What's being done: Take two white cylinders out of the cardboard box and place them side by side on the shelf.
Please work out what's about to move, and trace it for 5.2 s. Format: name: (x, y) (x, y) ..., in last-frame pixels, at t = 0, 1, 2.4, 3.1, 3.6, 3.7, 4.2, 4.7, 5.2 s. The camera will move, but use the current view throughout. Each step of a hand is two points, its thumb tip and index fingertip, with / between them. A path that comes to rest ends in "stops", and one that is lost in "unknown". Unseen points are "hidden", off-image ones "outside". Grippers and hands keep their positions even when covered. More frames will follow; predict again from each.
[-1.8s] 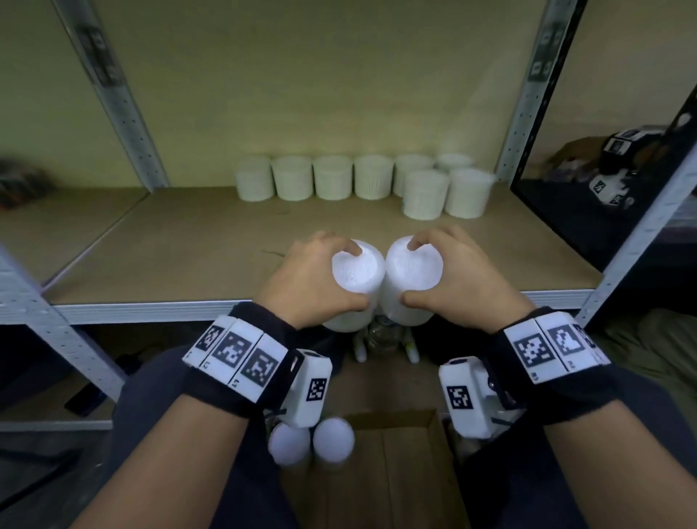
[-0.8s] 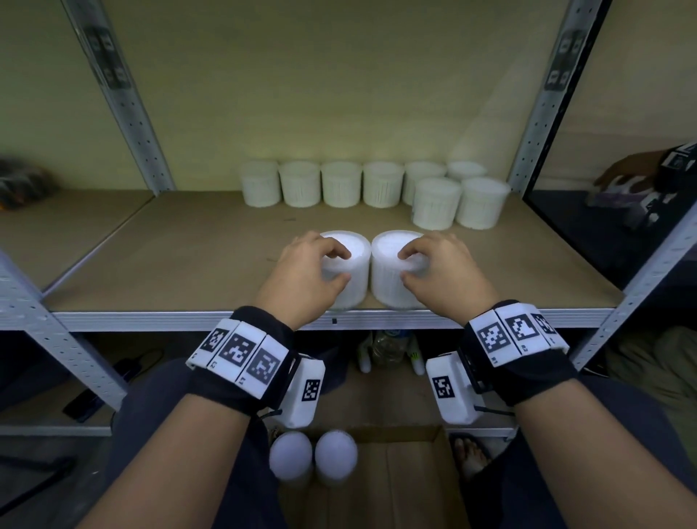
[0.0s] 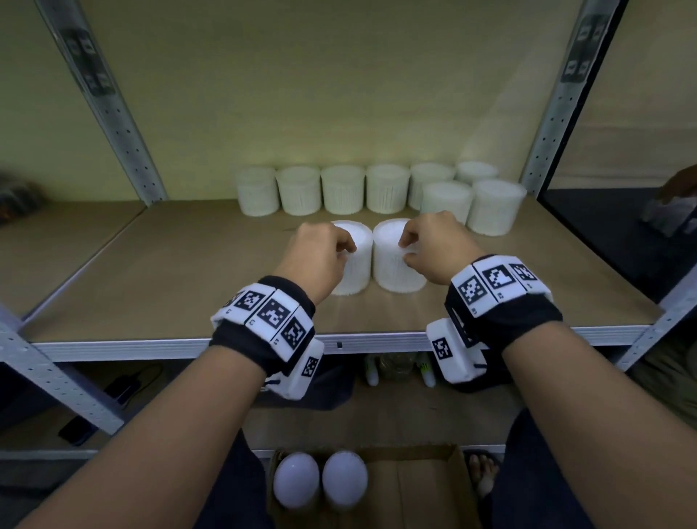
white cylinder with label: (351, 257) (354, 211) stops
white cylinder with label: (397, 255) (389, 209) (395, 210) stops
white cylinder: (296, 481) (296, 481) (296, 481) (310, 477) (311, 486) (311, 483) (308, 470) (297, 416) (289, 332)
white cylinder: (344, 479) (344, 479) (344, 479) (345, 482) (343, 488) (345, 487) (353, 465) (349, 408) (364, 320)
left hand: (345, 248)/(354, 243) (343, 208)/(353, 193) (295, 454)/(295, 431) (316, 490)/(317, 458) (312, 485)/(315, 455) (308, 486)/(315, 454) (306, 486)/(304, 428) (305, 452)/(300, 379) (306, 354)/(296, 285)
right hand: (411, 250)/(401, 241) (402, 203)/(394, 200) (346, 465)/(347, 436) (330, 500)/(330, 455) (331, 498)/(332, 463) (333, 504)/(332, 463) (347, 468)/(338, 430) (336, 451)/(324, 375) (347, 353)/(344, 293)

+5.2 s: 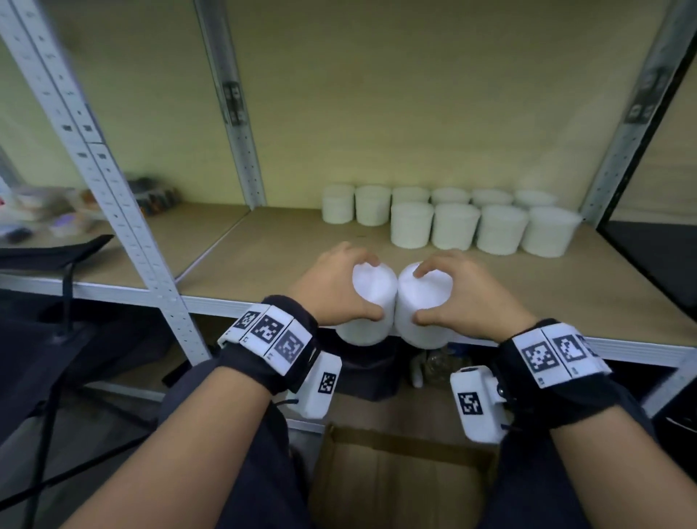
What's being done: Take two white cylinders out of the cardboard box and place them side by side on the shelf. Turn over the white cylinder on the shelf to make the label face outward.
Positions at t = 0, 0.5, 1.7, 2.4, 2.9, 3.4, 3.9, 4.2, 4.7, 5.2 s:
white cylinder: (367, 303) (380, 281) (357, 262) (334, 231) (335, 223) (335, 222) (326, 220) stops
white cylinder: (424, 304) (425, 282) (400, 258) (369, 225) (368, 219) (369, 217) stops
left hand: (383, 313)/(379, 266) (396, 282)/(384, 263) (354, 253)/(360, 249) (330, 221)/(336, 220) (331, 212)/(336, 211) (336, 214)/(337, 205) (399, 193)/(396, 180) (471, 191)/(467, 178) (525, 213)/(513, 205) (524, 213)/(513, 207)
right hand: (413, 318)/(413, 276) (416, 285)/(422, 263) (411, 252)/(405, 249) (375, 218)/(371, 218) (372, 212)/(370, 212) (373, 211)/(372, 206) (439, 193)/(439, 193) (507, 189)/(513, 193) (545, 212)/(559, 212) (544, 214)/(557, 214)

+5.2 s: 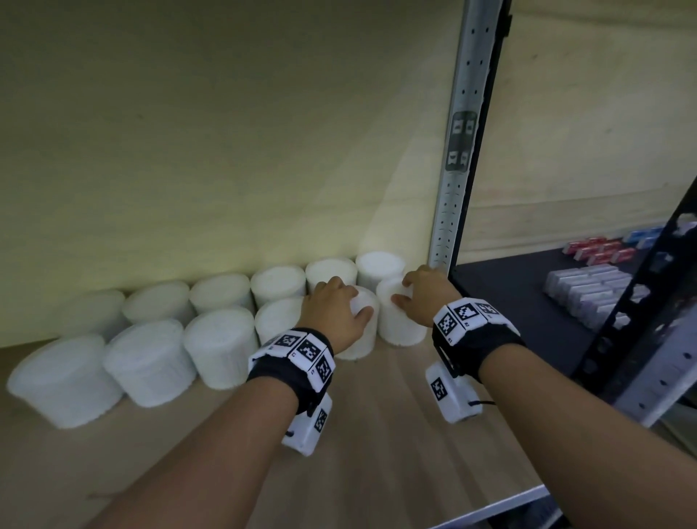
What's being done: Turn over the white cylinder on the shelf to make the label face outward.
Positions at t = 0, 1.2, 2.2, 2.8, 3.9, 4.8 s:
left hand: (370, 305)/(356, 291) (371, 306)/(356, 290) (370, 306)/(356, 291) (370, 306)/(356, 291) (370, 305)/(357, 290) (345, 315)/(369, 293)
right hand: (393, 295)/(407, 287) (391, 299)/(414, 286) (391, 299)/(411, 283) (410, 299)/(390, 283) stops

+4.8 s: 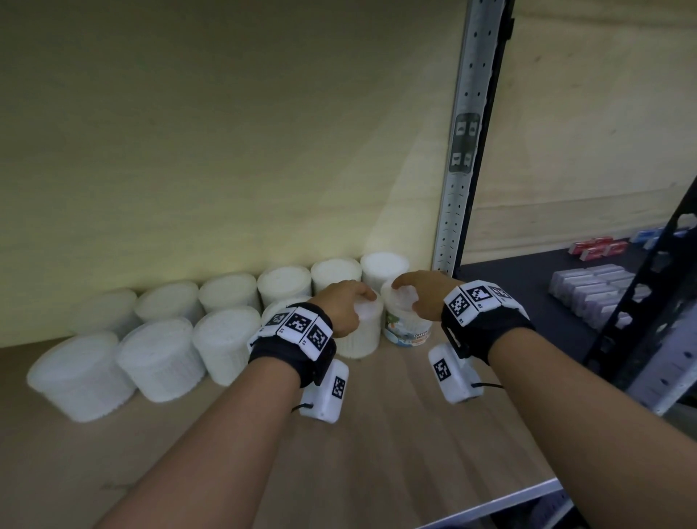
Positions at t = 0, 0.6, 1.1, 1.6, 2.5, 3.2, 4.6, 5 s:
white cylinder with label: (358, 326) (360, 326) (357, 326) (360, 327) (356, 326) (358, 326) (411, 443) (411, 445)
white cylinder with label: (406, 314) (405, 315) (405, 316) (405, 315) (406, 314) (406, 314) (479, 415) (482, 418)
left hand: (350, 314)/(373, 293) (374, 303)/(352, 289) (343, 313)/(376, 298) (376, 302)/(352, 289) (347, 312)/(373, 292) (369, 308)/(356, 287) (436, 426)/(416, 387) (424, 413)/(415, 378)
right hand: (417, 303)/(392, 282) (419, 303)/(393, 281) (419, 303)/(393, 281) (418, 302)/(393, 281) (416, 301)/(393, 282) (418, 301)/(395, 282) (497, 416)/(462, 370) (490, 406)/(459, 364)

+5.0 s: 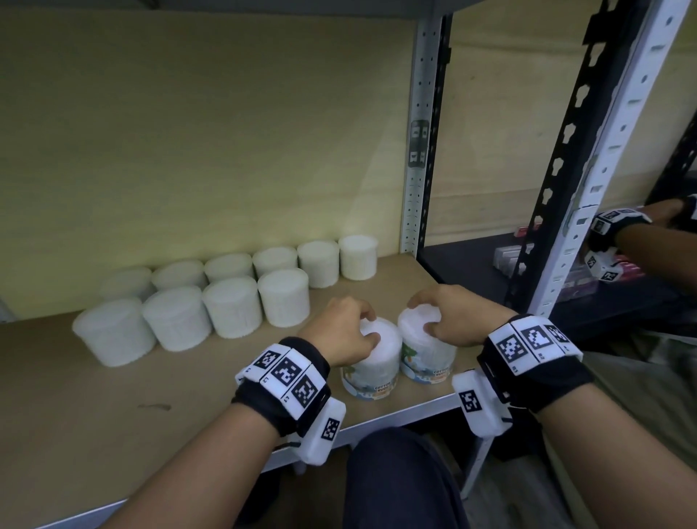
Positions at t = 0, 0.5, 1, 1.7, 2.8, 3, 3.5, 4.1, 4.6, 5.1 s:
white cylinder with label: (426, 345) hidden hidden hidden (436, 314) stops
left hand: (379, 332)/(374, 313) (276, 304)/(272, 286) (235, 285)/(227, 272) (242, 292)/(232, 280) stops
right hand: (425, 327)/(406, 304) (323, 291)/(320, 277) (269, 279)/(285, 267) (270, 290)/(286, 274) (265, 287)/(289, 273) (268, 288)/(288, 273) (287, 278)/(266, 271) (267, 287)/(291, 272) (290, 283)/(270, 271) (288, 284)/(269, 270)

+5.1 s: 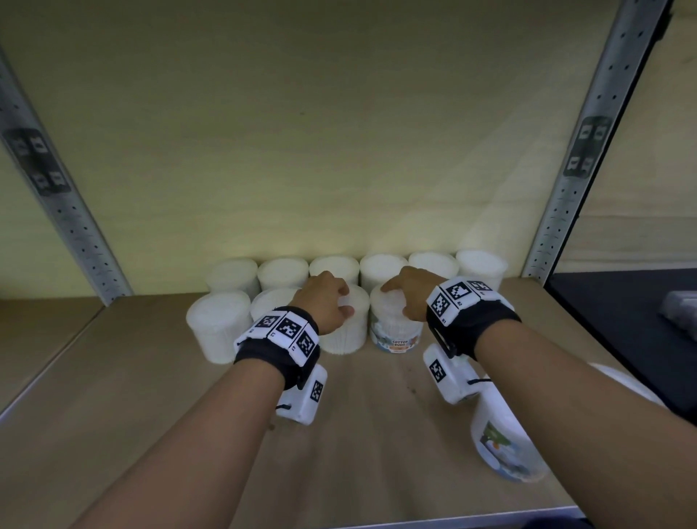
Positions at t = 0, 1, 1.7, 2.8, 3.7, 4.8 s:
white cylinder with label: (343, 322) (344, 322) (345, 323) (344, 322) (342, 380) (360, 449)
white cylinder with label: (395, 320) (395, 320) (396, 320) (395, 319) (408, 379) (441, 442)
left hand: (352, 308)/(345, 289) (360, 304)/(344, 285) (363, 293)/(339, 284) (356, 308)/(348, 287) (358, 367)/(352, 336) (384, 435)/(376, 394)
right hand: (407, 304)/(383, 283) (409, 304)/(383, 283) (408, 307)/(383, 283) (409, 308)/(384, 283) (423, 365)/(392, 333) (467, 425)/(416, 386)

